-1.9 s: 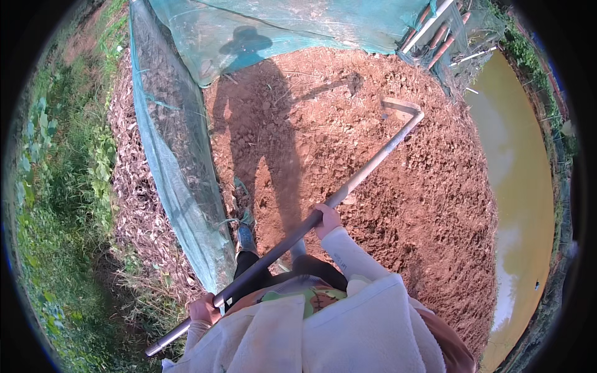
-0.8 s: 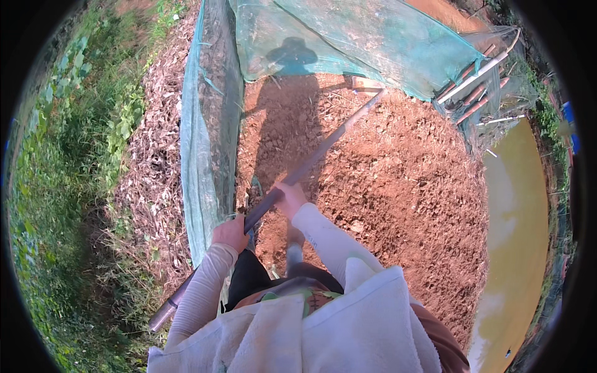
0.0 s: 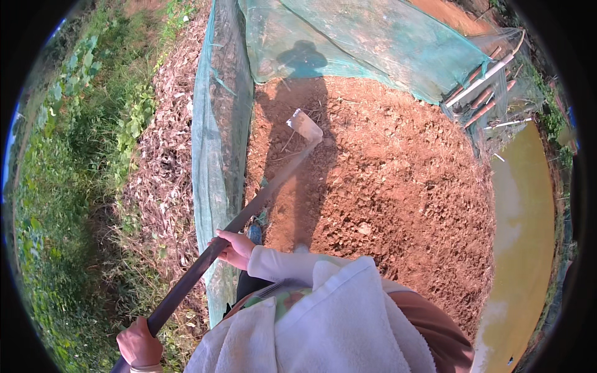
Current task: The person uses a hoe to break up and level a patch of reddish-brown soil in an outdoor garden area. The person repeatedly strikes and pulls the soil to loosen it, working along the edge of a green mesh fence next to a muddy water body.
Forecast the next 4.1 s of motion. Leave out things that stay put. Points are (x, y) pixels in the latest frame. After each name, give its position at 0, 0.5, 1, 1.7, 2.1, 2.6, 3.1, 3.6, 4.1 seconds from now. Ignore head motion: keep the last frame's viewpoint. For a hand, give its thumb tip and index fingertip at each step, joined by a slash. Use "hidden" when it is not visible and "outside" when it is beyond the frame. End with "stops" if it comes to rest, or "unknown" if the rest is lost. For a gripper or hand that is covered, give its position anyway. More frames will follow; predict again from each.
long-handled hoe: (247, 214) (280, 226) (287, 242) (271, 232) (245, 189) (241, 140) (258, 134) (282, 90) (303, 72)
left hand: (145, 331)/(146, 329) (208, 316)/(206, 315) (175, 330)/(174, 335) (53, 285)/(45, 260) (57, 178)/(59, 176) (96, 53)/(97, 54) (115, 16)/outside outside outside
right hand: (218, 232)/(216, 238) (276, 216)/(275, 219) (297, 218)/(295, 222) (315, 202)/(316, 205) (318, 183)/(315, 187) (338, 166)/(338, 171) (350, 173)/(347, 178) (352, 152)/(347, 156) (352, 139)/(350, 143)

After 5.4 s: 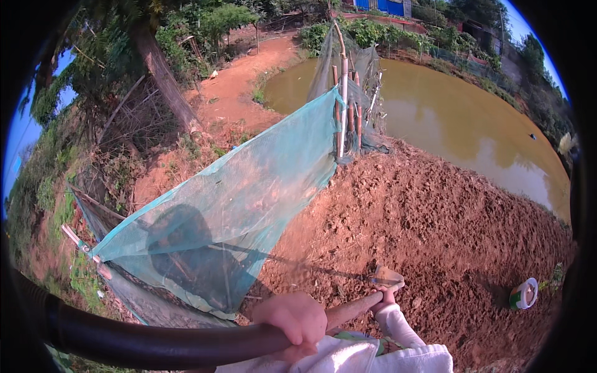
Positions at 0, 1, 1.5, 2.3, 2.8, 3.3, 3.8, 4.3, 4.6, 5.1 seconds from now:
long-handled hoe: (340, 314) (324, 317) (330, 312) (331, 339) (324, 353) (316, 309) (281, 343) (280, 312) (271, 348) (274, 298)
left hand: (316, 348)/(298, 335) (253, 349)/(238, 334) (227, 329)/(221, 314) (289, 369)/(288, 357) outside outside outside outside outside outside
right hand: (377, 286)/(377, 288) (364, 290)/(359, 294) (353, 293)/(349, 294) (325, 330)/(323, 332) (325, 344)/(326, 344) (321, 279)/(323, 281) (275, 336)/(277, 337) (283, 295)/(288, 295) (264, 346)/(269, 346) (274, 284)/(278, 283)

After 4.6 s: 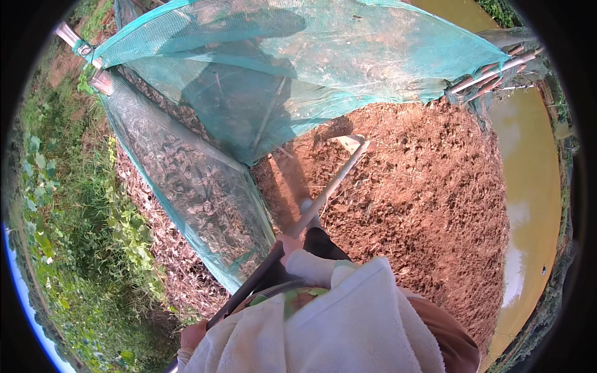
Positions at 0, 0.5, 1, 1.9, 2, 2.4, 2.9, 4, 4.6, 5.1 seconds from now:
long-handled hoe: (285, 243) (328, 192) (282, 246) (289, 240) (309, 228) (323, 200) (316, 216) (322, 197) (322, 218) (291, 227)
left hand: (213, 329)/(205, 328) (269, 288)/(263, 279) (234, 342)/(227, 340) (230, 328)/(223, 327) (236, 311)/(232, 309) (259, 280)/(253, 276) (245, 297)/(238, 298) (262, 288)/(251, 285) (248, 302)/(241, 300) (229, 324)/(223, 325)
right hand: (278, 235)/(282, 237) (332, 170)/(337, 171) (274, 243)/(281, 241) (288, 225)/(292, 225) (313, 211)/(316, 211) (334, 174)/(338, 176) (320, 195)/(322, 197) (328, 172)/(331, 175) (328, 198)/(330, 199) (290, 211)/(293, 213)

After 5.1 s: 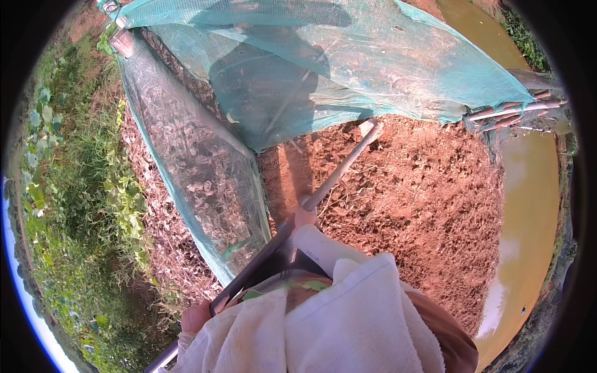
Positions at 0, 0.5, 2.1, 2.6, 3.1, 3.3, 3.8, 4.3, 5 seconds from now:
long-handled hoe: (291, 224) (327, 214) (326, 226) (283, 243) (351, 219) (327, 230) (321, 248) (284, 251) (366, 220)
left hand: (213, 311)/(206, 311) (238, 293)/(232, 290) (215, 278)/(214, 273) (180, 304)/(180, 299) (252, 273)/(249, 267) (227, 293)/(226, 287) (205, 290)/(203, 286) (168, 300)/(170, 294) (263, 270)/(259, 260)
right hand: (292, 207)/(294, 210) (344, 186)/(345, 191) (346, 204)/(347, 206) (290, 224)/(291, 227) (374, 191)/(375, 197) (339, 210)/(341, 214) (331, 231)/(329, 233) (293, 233)/(294, 235) (390, 195)/(389, 198)

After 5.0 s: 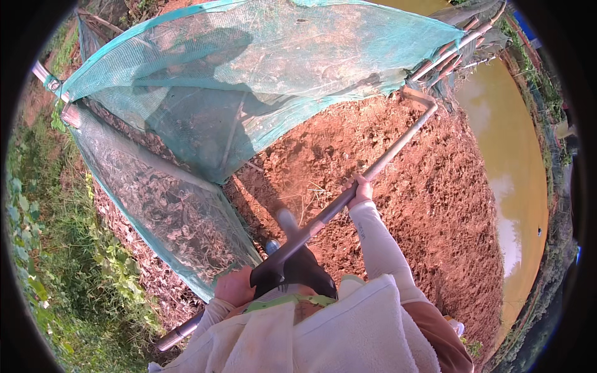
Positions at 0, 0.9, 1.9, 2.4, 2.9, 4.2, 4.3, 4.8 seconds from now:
long-handled hoe: (334, 207) (320, 197) (298, 203) (317, 203) (289, 230) (324, 179) (329, 176) (297, 219)
left hand: (252, 287)/(246, 279) (241, 292)/(235, 287) (240, 305)/(232, 301) (245, 304)/(238, 304) (225, 329)/(217, 330) (249, 277)/(244, 270) (264, 272)/(259, 262) (227, 310)/(220, 306)
right hand: (351, 176)/(351, 179) (333, 171)/(336, 176) (310, 177)/(313, 180) (320, 179)/(324, 181) (291, 211)/(296, 213) (334, 152)/(335, 157) (339, 145)/(339, 151) (300, 201)/(302, 204)

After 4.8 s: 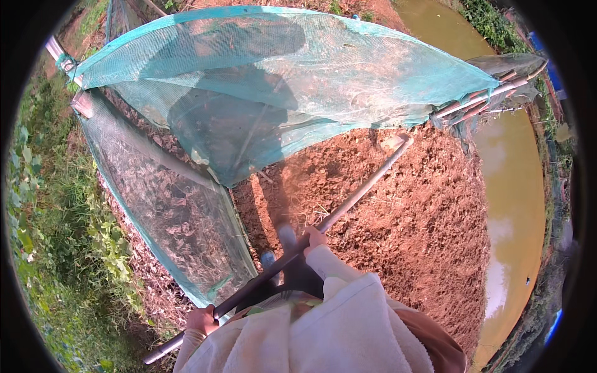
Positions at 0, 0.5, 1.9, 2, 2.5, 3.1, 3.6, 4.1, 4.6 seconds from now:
long-handled hoe: (300, 246) (304, 236) (330, 218) (313, 238) (330, 226) (286, 256) (284, 260) (336, 226) (282, 273)
left hand: (218, 321)/(212, 315) (241, 316)/(233, 313) (239, 307)/(233, 303) (217, 324)/(212, 320) (243, 305)/(235, 301) (198, 336)/(195, 333) (200, 343)/(196, 338) (251, 292)/(246, 287) (196, 333)/(189, 327)
right hand: (306, 227)/(307, 230) (319, 212)/(323, 215) (341, 191)/(342, 198) (316, 214)/(319, 218) (340, 203)/(342, 207) (291, 236)/(292, 239) (292, 239)/(294, 241) (350, 204)/(351, 209) (285, 257)/(286, 258)

